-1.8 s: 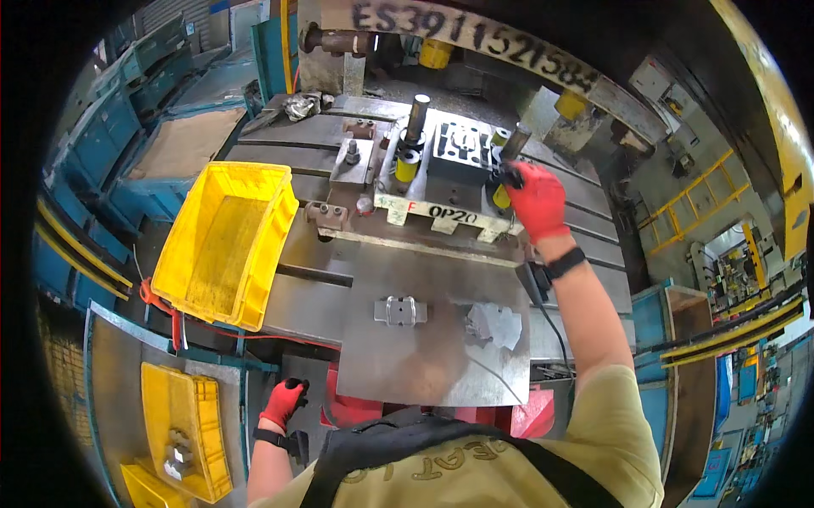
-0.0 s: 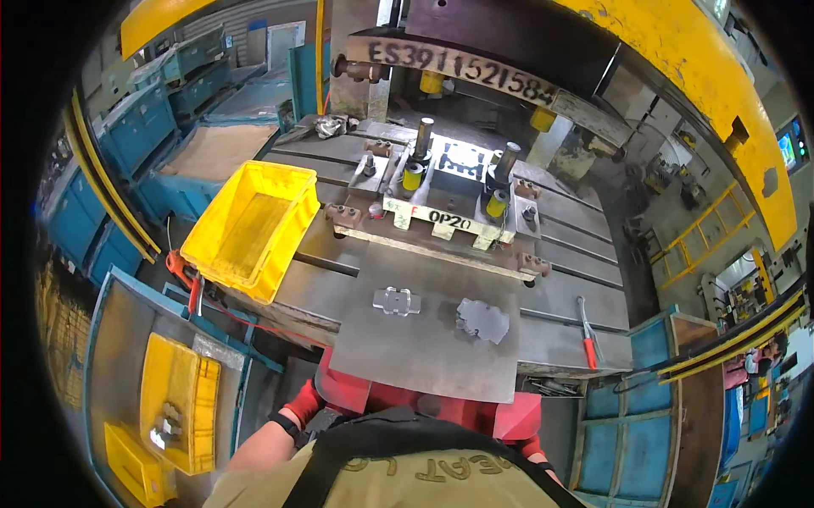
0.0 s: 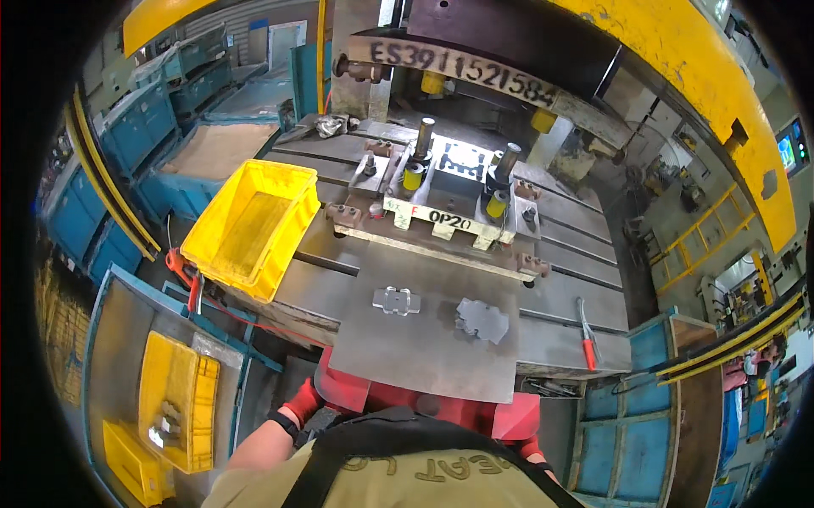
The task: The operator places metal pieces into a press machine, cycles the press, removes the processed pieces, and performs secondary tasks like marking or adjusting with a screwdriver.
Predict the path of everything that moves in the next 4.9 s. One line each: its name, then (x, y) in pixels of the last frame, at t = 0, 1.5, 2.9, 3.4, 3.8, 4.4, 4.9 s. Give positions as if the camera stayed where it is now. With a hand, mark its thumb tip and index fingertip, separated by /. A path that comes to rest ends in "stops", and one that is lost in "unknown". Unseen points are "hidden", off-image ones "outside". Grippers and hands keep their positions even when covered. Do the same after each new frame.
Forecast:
notched sheet metal plate: (462, 157) (468, 169) (397, 301) stops
notched sheet metal plate: hidden hidden (483, 319) (501, 236) (471, 169) (472, 175) (461, 159)
left hand: (344, 393)/(342, 380) (473, 170)/(452, 159) (390, 309)/(386, 284) (389, 308)/(375, 279) (303, 357)/(308, 360) (321, 386)/(321, 388) (337, 394)/(342, 391)
right hand: (523, 422)/(516, 425) (489, 371)/(500, 341) (508, 348)/(511, 323) (519, 251)/(516, 229) (496, 181)/(495, 168) (482, 200)/(492, 182) (572, 403)/(573, 414)

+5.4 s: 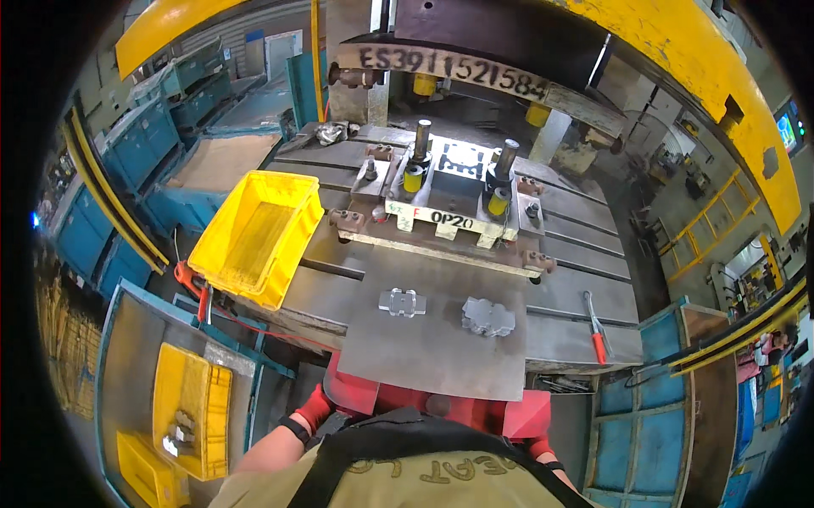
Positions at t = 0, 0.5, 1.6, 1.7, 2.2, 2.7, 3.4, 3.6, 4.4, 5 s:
notched sheet metal plate: (462, 157) hidden (466, 165) (469, 169) (460, 181) (404, 303) stops
notched sheet metal plate: hidden hidden hidden hidden hidden (490, 317) (510, 236) (499, 178) (470, 176) (462, 163)
left hand: (353, 391)/(354, 382) (359, 392)/(362, 378) (467, 176)/(450, 159) (470, 170)/(453, 158) (452, 171)/(448, 175) (394, 303)/(394, 295) (374, 314)/(366, 300) (339, 344)/(343, 350) (325, 396)/(326, 402) (346, 407)/(349, 399)
right hand: (537, 422)/(528, 424) (531, 413)/(524, 413) (503, 370)/(511, 339) (502, 371)/(510, 344) (502, 372)/(507, 347) (520, 343)/(519, 324) (522, 251)/(523, 232) (515, 192)/(515, 176) (490, 190)/(488, 179) (591, 386)/(593, 396)

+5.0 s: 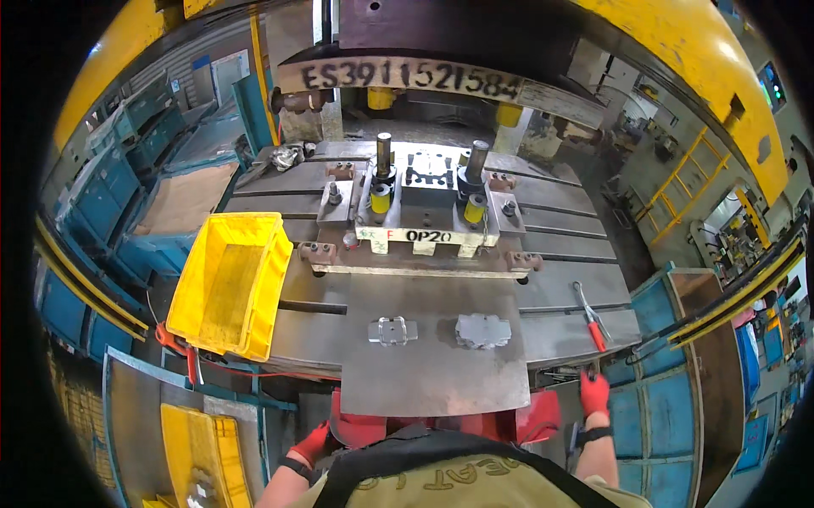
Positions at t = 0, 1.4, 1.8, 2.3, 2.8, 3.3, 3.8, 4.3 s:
notched sheet metal plate: (429, 168) (429, 168) (429, 168) (417, 170) (394, 156) (378, 298) (392, 319) (396, 322)
left hand: (354, 433)/(355, 424) (349, 413)/(355, 410) (350, 297)/(350, 288) (414, 178)/(404, 166) (395, 139)/(393, 145) (356, 297)/(359, 295) (379, 319)/(371, 305) (395, 321)/(379, 302)
right hand: (592, 370)/(596, 378) (552, 411)/(550, 410) (531, 352)/(549, 325) (477, 369)/(490, 339) (455, 362)/(464, 331) (471, 359)/(482, 329) (493, 345)/(500, 313) (500, 342)/(498, 318)

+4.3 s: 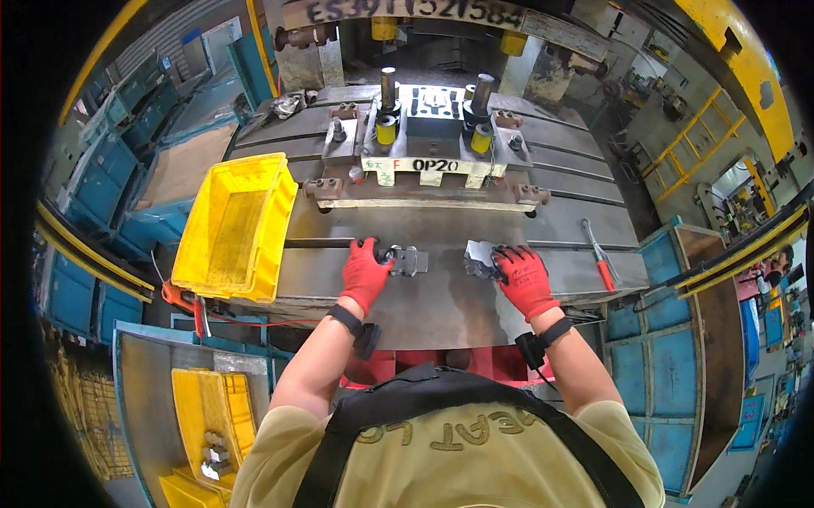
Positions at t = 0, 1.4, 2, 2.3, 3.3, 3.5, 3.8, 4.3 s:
notched sheet metal plate: (482, 254) (438, 115) (437, 113) (438, 116) (432, 103) stops
left hand: (402, 262)/(386, 243) (345, 385)/(345, 388) (350, 374)/(350, 380) (355, 370)/(353, 375) (354, 365)/(355, 372) (352, 376)/(357, 380) (363, 363)/(373, 359) (364, 365)/(364, 355)
right hand: (508, 282)/(506, 257) (449, 132)/(460, 110) (444, 136)/(453, 107) (446, 140)/(456, 112) (485, 165)/(495, 139) (573, 244)/(580, 233) (585, 349)/(581, 361) (538, 363)/(540, 354)

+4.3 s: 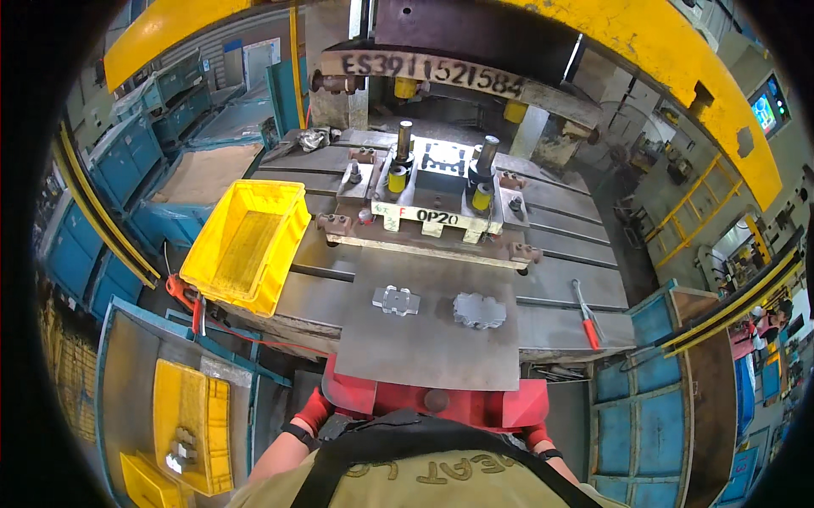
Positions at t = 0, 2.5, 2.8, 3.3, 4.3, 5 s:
notched sheet metal plate: (444, 156) (448, 171) (449, 205) (403, 300) stops
notched sheet metal plate: hidden hidden hidden (480, 308) (492, 212) (455, 165)
left hand: (349, 397)/(350, 388) (445, 163)/(438, 159) (437, 199)/(440, 198) (393, 306)/(387, 287) (320, 370)/(327, 369) (331, 405)/(331, 411)
right hand: (524, 419)/(526, 411) (490, 358)/(502, 331) (498, 362)/(507, 330) (510, 344)/(509, 320) (527, 236)/(520, 220) (492, 185)/(486, 174)

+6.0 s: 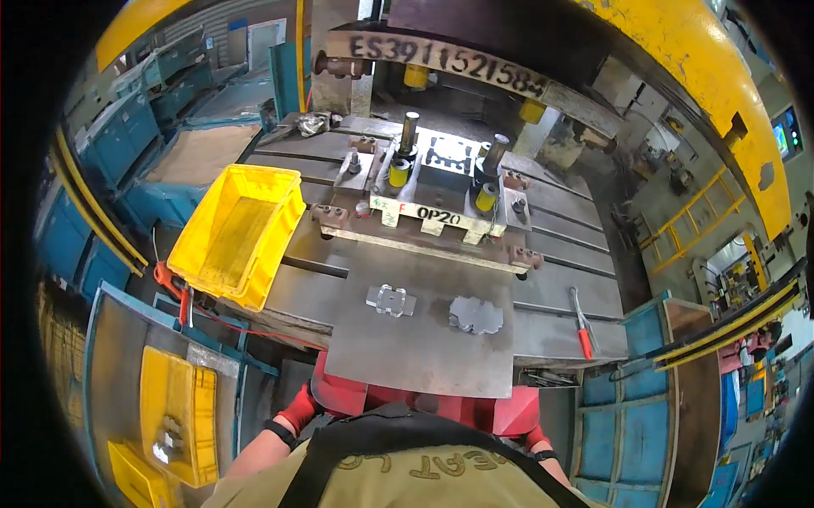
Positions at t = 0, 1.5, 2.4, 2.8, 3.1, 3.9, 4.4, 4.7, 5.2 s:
notched sheet metal plate: (449, 151) (449, 151) (451, 135) (403, 264) (386, 298) (391, 298) (392, 305) stops
notched sheet metal plate: hidden hidden hidden hidden (467, 313) (471, 308) (484, 286) (485, 324) (488, 192)
left hand: (342, 400)/(339, 385) (378, 221)/(376, 223) (456, 131)/(450, 133) (386, 264)/(389, 264) (377, 301)/(370, 283) (383, 311)/(375, 277) (301, 352)/(307, 348) (303, 382)/(302, 383) (306, 392)/(302, 397)
right hand: (522, 423)/(523, 422) (521, 339)/(533, 319) (479, 371)/(488, 340) (482, 361)/(491, 330) (488, 346)/(496, 318) (498, 335)/(499, 313) (515, 314)/(516, 297) (507, 354)/(505, 337) (517, 220)/(514, 198)

